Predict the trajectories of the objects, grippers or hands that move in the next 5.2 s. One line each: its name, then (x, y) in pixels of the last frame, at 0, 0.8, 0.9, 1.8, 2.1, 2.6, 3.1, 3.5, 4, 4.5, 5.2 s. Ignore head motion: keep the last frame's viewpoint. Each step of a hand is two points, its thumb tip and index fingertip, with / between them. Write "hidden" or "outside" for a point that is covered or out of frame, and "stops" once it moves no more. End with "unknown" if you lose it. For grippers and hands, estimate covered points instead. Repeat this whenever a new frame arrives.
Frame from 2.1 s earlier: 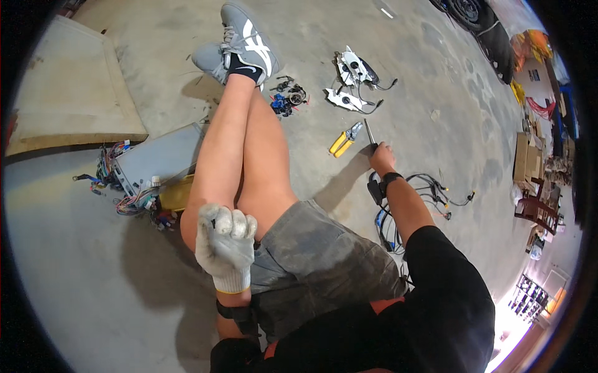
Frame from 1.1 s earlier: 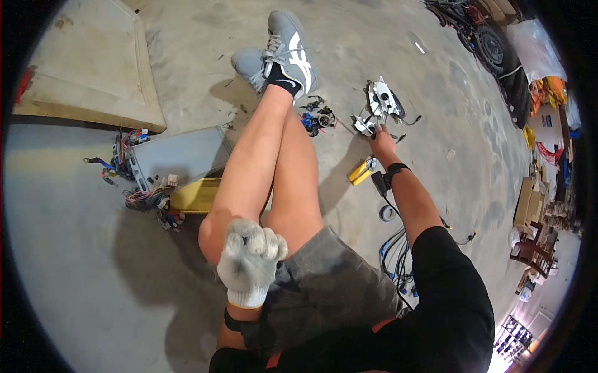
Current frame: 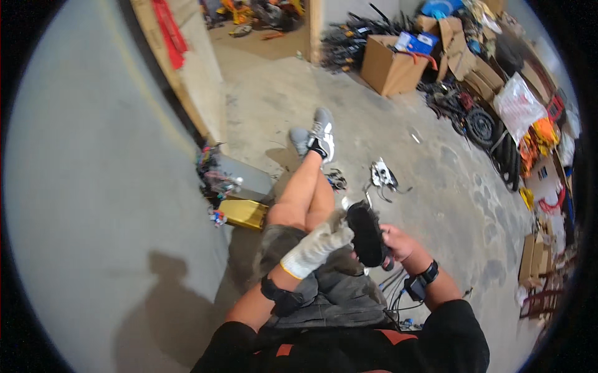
screwdriver with black and red handle: (386, 259) (398, 273) (386, 270) (350, 256) (352, 258) (353, 260) (355, 260) (353, 259) (358, 251) (358, 237) (364, 238)
black and white plastic housing with cable: (364, 233) (333, 258) (330, 256) (322, 253) (323, 253) (325, 253) (326, 253) (326, 252) (333, 257) (330, 255) (328, 257)
left hand: (350, 232)/(357, 216) (312, 225)/(341, 228) (308, 224)/(338, 223) (302, 225)/(323, 220) (303, 225)/(324, 221) (306, 225)/(327, 221) (306, 225)/(327, 221) (309, 223)/(329, 220) (322, 229)/(331, 226) (322, 227)/(330, 225) (320, 227)/(331, 220)
right hand: (384, 236)/(356, 238) (396, 294)/(393, 278) (389, 284)/(386, 267) (368, 265)/(369, 255) (368, 267)/(369, 259) (369, 271)/(370, 261) (370, 272)/(369, 262) (369, 270)/(367, 260) (371, 243)/(376, 241) (390, 214)/(388, 218) (387, 226)/(390, 217)

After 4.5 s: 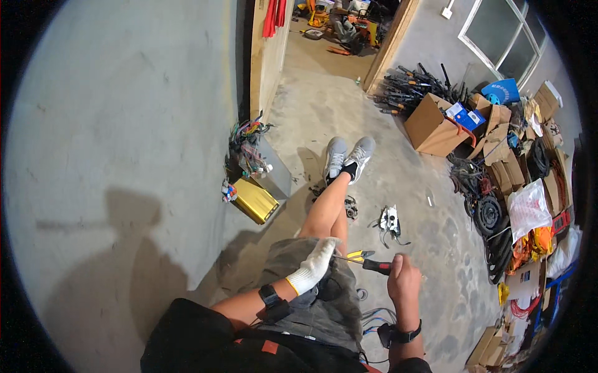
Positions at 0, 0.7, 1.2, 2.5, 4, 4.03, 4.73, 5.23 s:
right hand: (405, 254)/(399, 257) (397, 264)/(400, 257) (398, 268)/(395, 265) (396, 270)/(401, 256) (394, 271)/(406, 251) (393, 273)/(405, 251) (389, 278)/(401, 259) (391, 277)/(398, 255)

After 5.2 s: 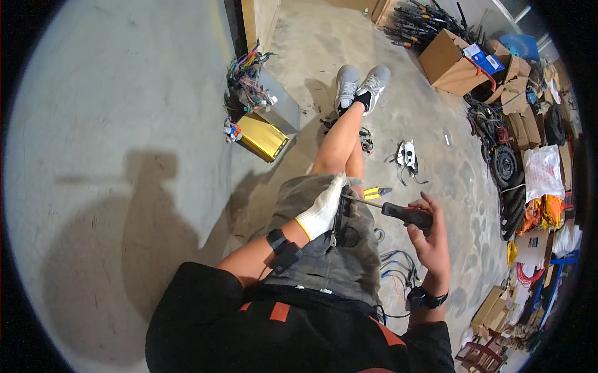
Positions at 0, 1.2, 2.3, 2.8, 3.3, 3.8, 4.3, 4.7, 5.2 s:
screwdriver with black and red handle: (386, 209) (388, 209) (387, 200) (389, 222) (391, 236) (391, 246) (359, 241) (368, 243) (389, 224)
black and white plastic housing with cable: (340, 213) (339, 214) (341, 213) (336, 213) (336, 217) (330, 204) (311, 191) (311, 183) (311, 206)
left hand: (340, 173)/(358, 183) (341, 175)/(360, 185) (341, 173)/(363, 185) (341, 179)/(359, 190) (338, 180)/(358, 193) (319, 163)/(344, 174) (289, 156)/(319, 164) (288, 153)/(320, 158) (303, 166)/(328, 172)
right hand: (412, 221)/(421, 196) (408, 221)/(424, 193) (376, 200)/(378, 184) (347, 207)/(352, 202) (355, 211)/(357, 204) (390, 220)/(389, 222) (357, 222)/(358, 223) (369, 223)/(370, 225) (395, 215)/(403, 207)

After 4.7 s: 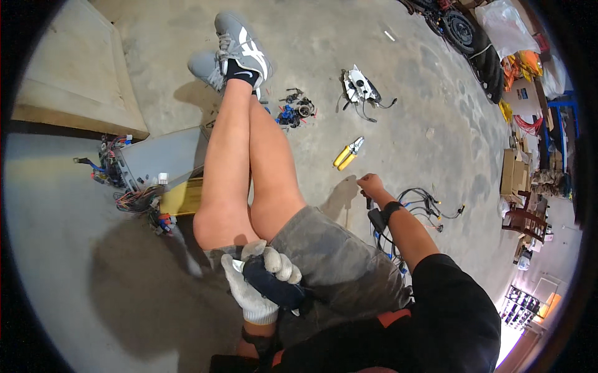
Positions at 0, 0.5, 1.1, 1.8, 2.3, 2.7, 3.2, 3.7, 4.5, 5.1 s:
screwdriver with black and red handle: (368, 202) (382, 186) (369, 263) (374, 283) (365, 285) (367, 287) (364, 290) (362, 282) (367, 286) (360, 275)
black and white plastic housing with cable: (272, 283) (290, 290) (297, 248) (313, 255) (313, 252) (314, 252) (314, 252) (312, 245) (310, 245) (303, 244)
left hand: (222, 258)/(259, 244) (249, 259)/(281, 247) (272, 224)/(300, 221) (283, 228)/(315, 213) (286, 226)/(316, 210) (287, 225)/(318, 210) (288, 226)/(319, 211) (286, 218)/(315, 206) (288, 217)/(314, 212) (281, 215)/(303, 209)
right hand: (357, 182)/(359, 183) (383, 175)/(387, 158) (392, 252)/(403, 233) (401, 282)/(429, 266) (395, 281)/(423, 268) (395, 285)/(423, 270) (394, 288)/(419, 274) (391, 283)/(416, 266) (392, 286)/(396, 264) (381, 278)/(389, 248)

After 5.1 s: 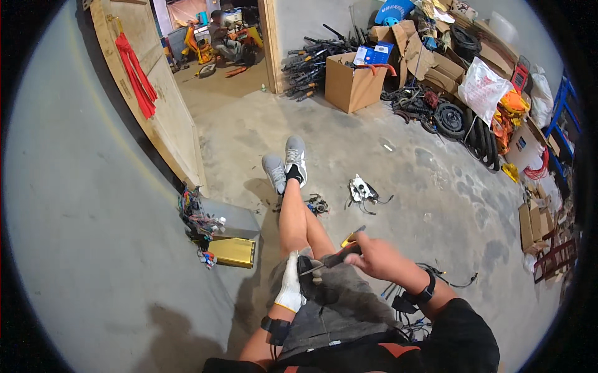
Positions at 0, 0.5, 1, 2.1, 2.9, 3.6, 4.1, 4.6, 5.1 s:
screwdriver with black and red handle: (330, 262) (330, 261) (331, 269) (330, 266) (336, 260) (340, 259) (333, 262) (332, 262) (364, 239)
left hand: (292, 252)/(308, 251) (291, 252)/(310, 252) (296, 253)/(313, 252) (296, 252)/(316, 254) (302, 252)/(316, 250) (300, 253)/(315, 251) (297, 252)/(313, 251) (312, 257)/(317, 256) (311, 257)/(313, 253)
right hand: (344, 264)/(348, 244) (347, 258)/(353, 240) (348, 265)/(351, 246) (350, 263)/(350, 235) (357, 248)/(358, 229) (362, 251)/(362, 233) (349, 255)/(352, 233) (347, 251)/(349, 233) (376, 201)/(381, 199)

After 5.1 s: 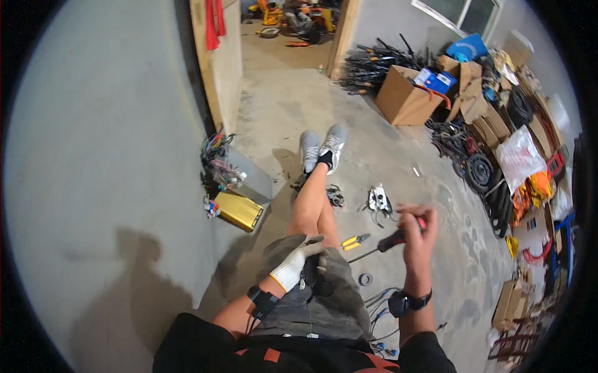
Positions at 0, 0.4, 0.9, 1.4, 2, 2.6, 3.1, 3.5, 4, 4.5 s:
left hand: (320, 244)/(323, 241) (312, 242)/(320, 241) (303, 233)/(317, 238) (306, 234)/(319, 236) (313, 237)/(324, 239) (314, 238)/(323, 239) (314, 241)/(323, 239) (315, 238)/(325, 238) (317, 240)/(329, 241) (312, 238)/(322, 240)
right hand: (408, 213)/(413, 214) (308, 262)/(314, 250) (307, 262)/(308, 256) (311, 263)/(313, 258) (314, 266)/(315, 261) (323, 266)/(325, 264) (323, 267)/(324, 264) (317, 268)/(322, 262) stops

